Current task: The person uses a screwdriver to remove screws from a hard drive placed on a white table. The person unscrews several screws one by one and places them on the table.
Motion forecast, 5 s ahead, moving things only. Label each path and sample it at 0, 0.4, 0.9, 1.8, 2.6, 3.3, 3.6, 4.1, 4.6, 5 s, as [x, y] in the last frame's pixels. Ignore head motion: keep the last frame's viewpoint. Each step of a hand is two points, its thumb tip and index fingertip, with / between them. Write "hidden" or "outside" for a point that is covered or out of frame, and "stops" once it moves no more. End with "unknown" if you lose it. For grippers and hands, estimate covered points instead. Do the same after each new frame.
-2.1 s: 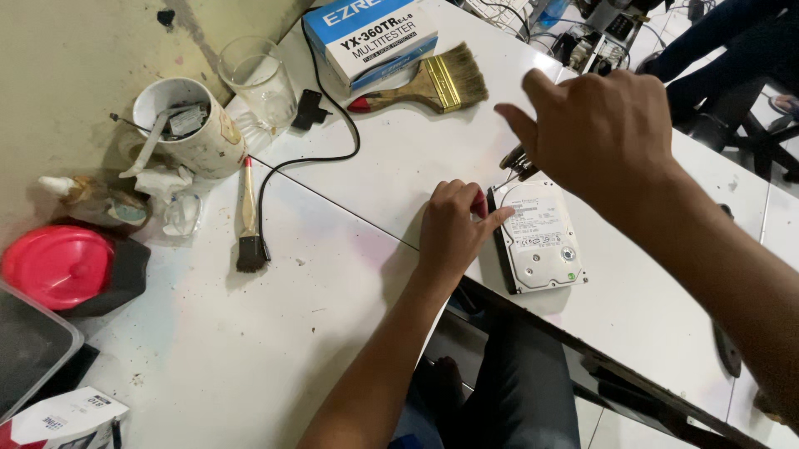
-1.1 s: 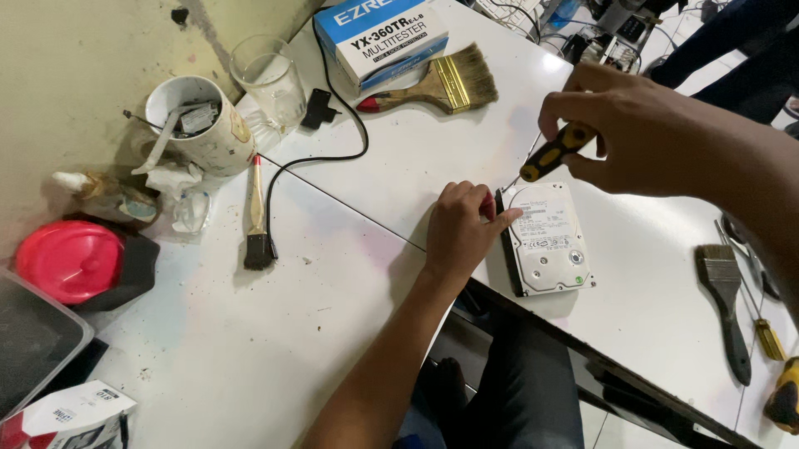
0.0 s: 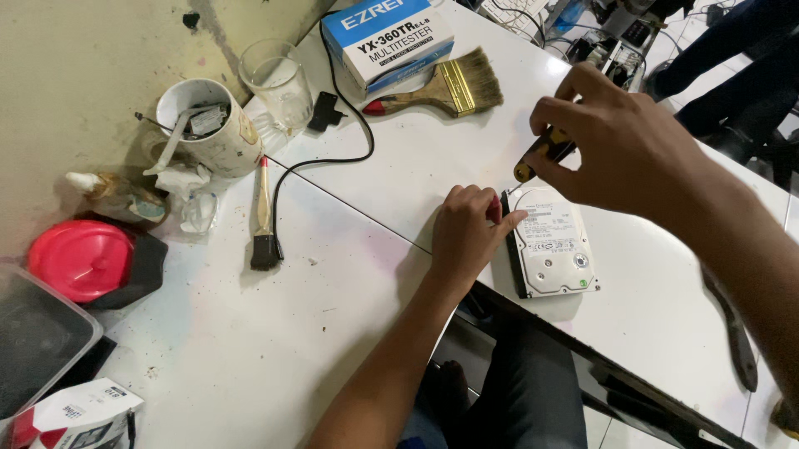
yellow and black folding screwdriver set: [546, 150] [554, 152] [557, 150] [570, 158] [552, 157] [555, 151] [551, 157] [556, 156] [565, 166] [557, 146]
right hand: [529, 163]/[538, 130] [561, 193]/[550, 131] [543, 140]/[559, 110] [585, 183]/[578, 137] [531, 162]/[544, 144] [534, 148]/[595, 143] [542, 127]/[574, 123] [553, 131]/[594, 144] [570, 191]/[575, 156] [567, 89]/[588, 110]

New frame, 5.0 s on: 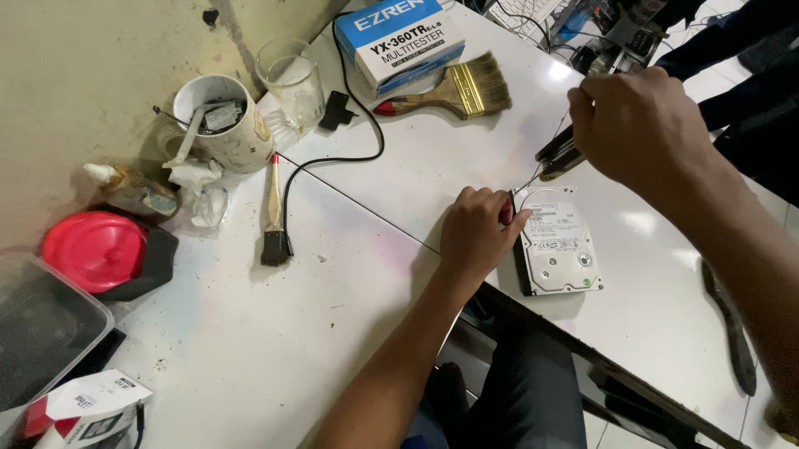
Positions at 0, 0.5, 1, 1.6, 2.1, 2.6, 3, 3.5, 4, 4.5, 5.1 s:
yellow and black folding screwdriver set: [566, 150] [561, 144] [568, 147] [564, 150] [536, 152] [554, 163] [568, 163] [569, 148] [560, 152] [568, 163] [566, 165]
left hand: [528, 212]/[499, 217] [526, 211]/[501, 220] [525, 211]/[500, 221] [526, 211]/[501, 222] [528, 211]/[501, 223] [527, 211]/[502, 222] [528, 210]/[502, 220] [527, 210]/[501, 219] [527, 210]/[502, 220] [525, 208]/[503, 218] [543, 293]/[522, 233]
right hand: [577, 94]/[597, 115] [582, 76]/[598, 95] [567, 111]/[613, 124] [570, 187]/[557, 129] [503, 138]/[558, 141] [550, 116]/[587, 130] [586, 172]/[579, 156] [554, 179]/[558, 118] [537, 145]/[601, 137] [557, 123]/[617, 142] [548, 162]/[595, 155]

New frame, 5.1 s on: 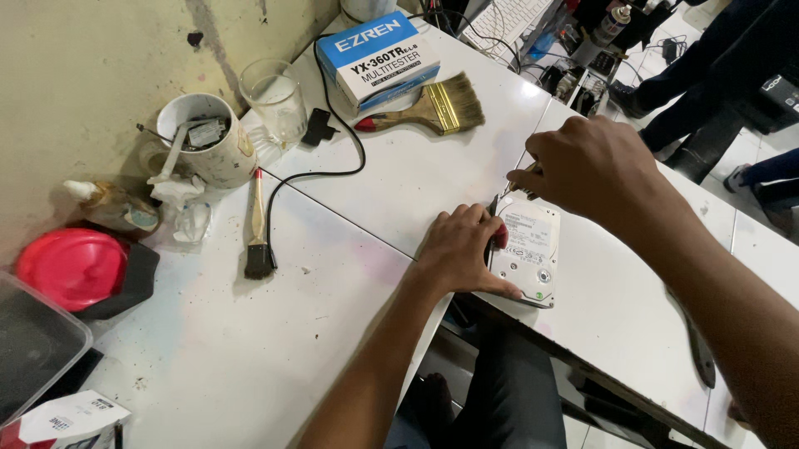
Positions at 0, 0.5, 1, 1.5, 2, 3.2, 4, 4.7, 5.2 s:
silver hard drive: [524, 253] [538, 251] [538, 252] [554, 245] [581, 249] [607, 269] [650, 296] [610, 265] [585, 255]
yellow and black folding screwdriver set: [533, 178] [541, 181] [545, 181] [571, 191] [643, 189] [628, 220] [670, 219] [652, 200] [628, 196]
wide wooden paintbrush with red tip: [428, 109] [428, 109] [428, 109] [428, 109] [428, 109] [428, 109] [428, 109] [428, 109] [447, 100]
left hand: [517, 299]/[496, 243] [548, 298]/[518, 258] [554, 296]/[522, 264] [554, 315]/[540, 265] [562, 316]/[584, 287] [614, 358]/[624, 260] [586, 353]/[603, 348] [470, 170]/[454, 119] [446, 123]/[445, 97]
right hand: [516, 176]/[558, 169] [526, 166]/[556, 170] [537, 160]/[563, 168] [541, 192]/[587, 202] [650, 176]/[646, 193] [656, 227]/[634, 235] [685, 243]/[662, 234] [685, 223]/[656, 237] [659, 212]/[634, 219]

